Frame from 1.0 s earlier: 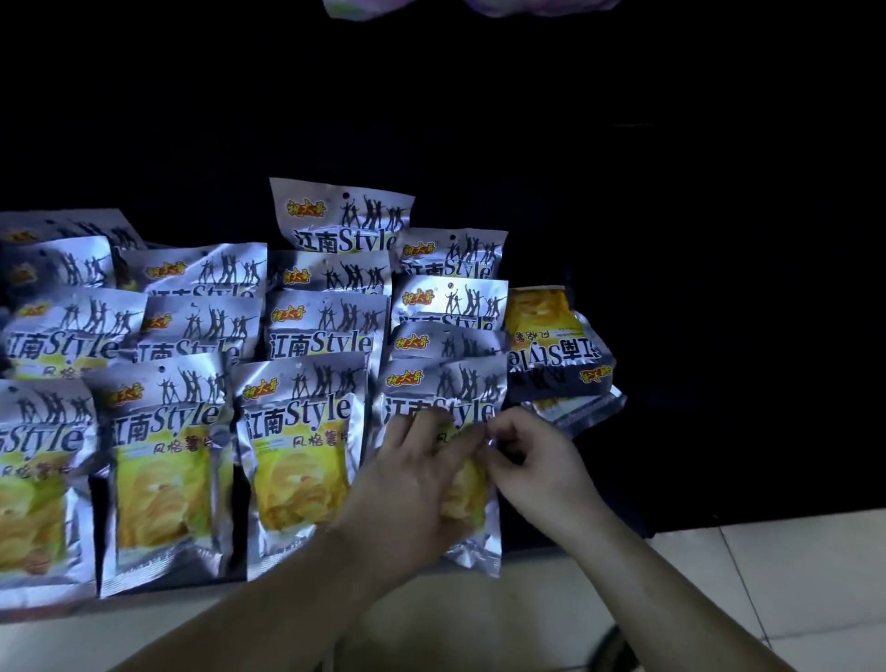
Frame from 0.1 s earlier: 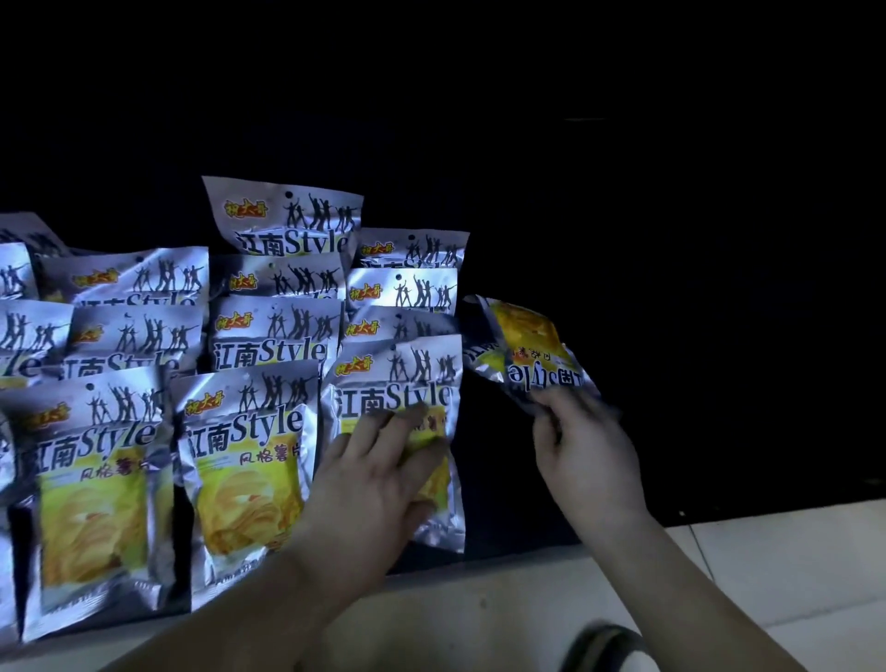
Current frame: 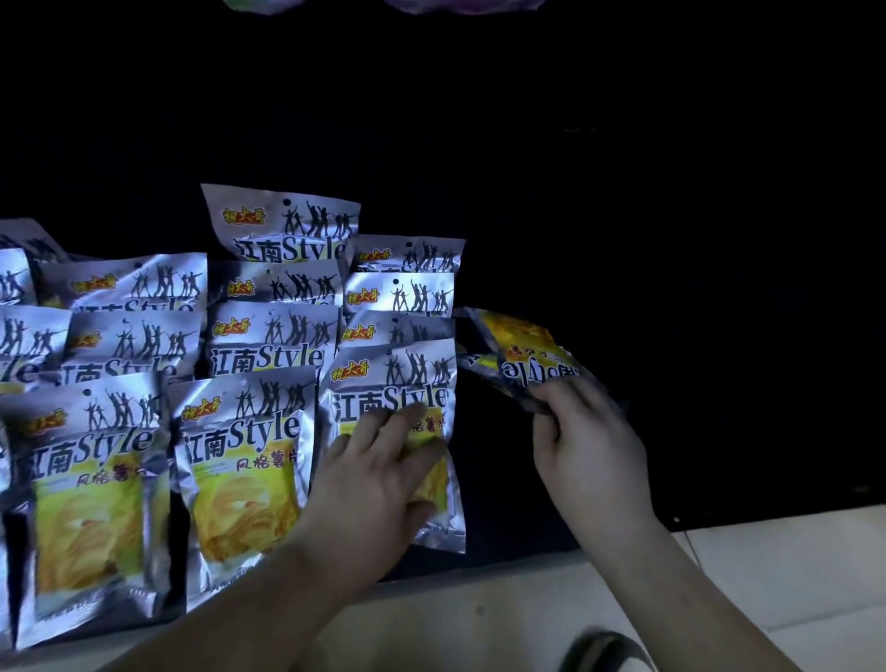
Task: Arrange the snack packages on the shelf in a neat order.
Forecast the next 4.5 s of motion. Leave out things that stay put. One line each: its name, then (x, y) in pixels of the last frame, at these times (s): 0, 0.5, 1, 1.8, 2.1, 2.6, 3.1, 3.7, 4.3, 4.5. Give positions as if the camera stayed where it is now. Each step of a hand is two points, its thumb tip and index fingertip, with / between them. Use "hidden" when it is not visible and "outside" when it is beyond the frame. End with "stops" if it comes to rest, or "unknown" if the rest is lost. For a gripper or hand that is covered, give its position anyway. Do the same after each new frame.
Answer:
silver and yellow chip packet: (526, 360) (533, 379) (508, 316) (427, 359) (429, 378) (469, 417) (427, 397) (414, 389) (502, 351) (531, 377)
silver and yellow chip packet: (485, 366) (605, 380) (526, 414) (560, 389) (557, 397) (593, 463) (553, 419) (512, 350) (586, 353) (576, 342)
silver and yellow chip packet: (393, 443) (397, 491) stops
left hand: (429, 518)/(437, 449) (500, 423)/(509, 373) (482, 344)/(484, 363) (400, 329)/(379, 369) (400, 346)/(378, 387) (437, 377)/(415, 385) (382, 338)/(361, 362) (353, 368)/(329, 386) (512, 357)/(482, 379) (574, 449)/(544, 458)
right hand: (547, 419)/(537, 399) (556, 415)/(534, 404) (532, 431)/(542, 387) (569, 377)/(634, 303) (567, 368)/(605, 290) (563, 387)/(548, 337) (575, 386)/(588, 363) (524, 402)/(538, 396) (636, 358)/(620, 352) (617, 353)/(604, 342)

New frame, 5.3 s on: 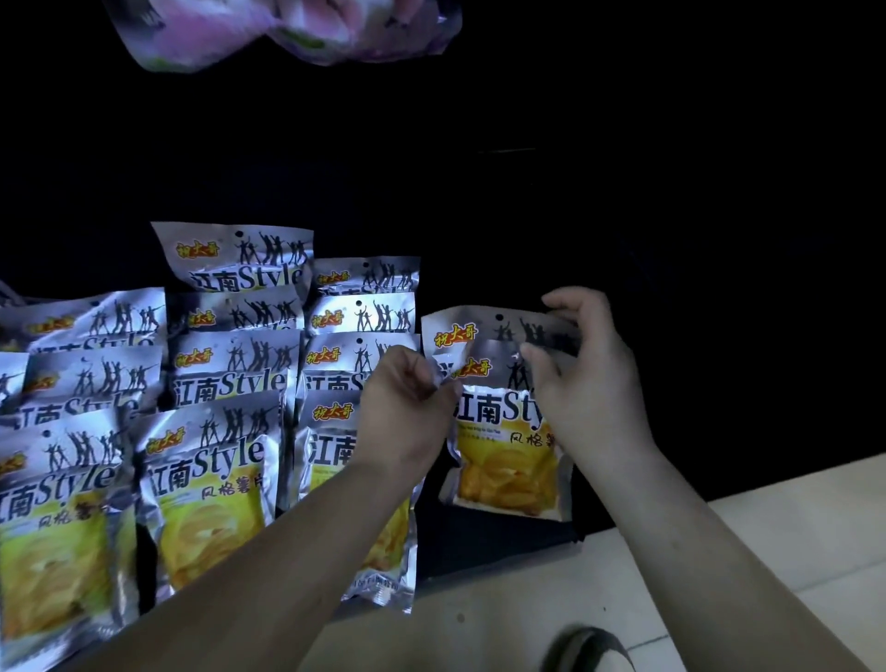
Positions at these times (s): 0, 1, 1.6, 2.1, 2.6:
silver and yellow chip packet: (508, 434) (486, 426) (473, 421) (486, 436) (481, 433)
silver and yellow chip packet: (505, 346) (452, 333) stops
silver and yellow chip packet: (357, 499) (351, 493) (342, 459) (359, 453) (362, 453)
left hand: (451, 386)/(422, 390) (396, 544)/(391, 447) (361, 517)/(368, 439) (375, 517)/(381, 439) (384, 510)/(377, 443)
right hand: (527, 348)/(544, 300) (454, 479)/(463, 408) (448, 457)/(450, 385) (464, 477)/(467, 418) (454, 465)/(462, 420)

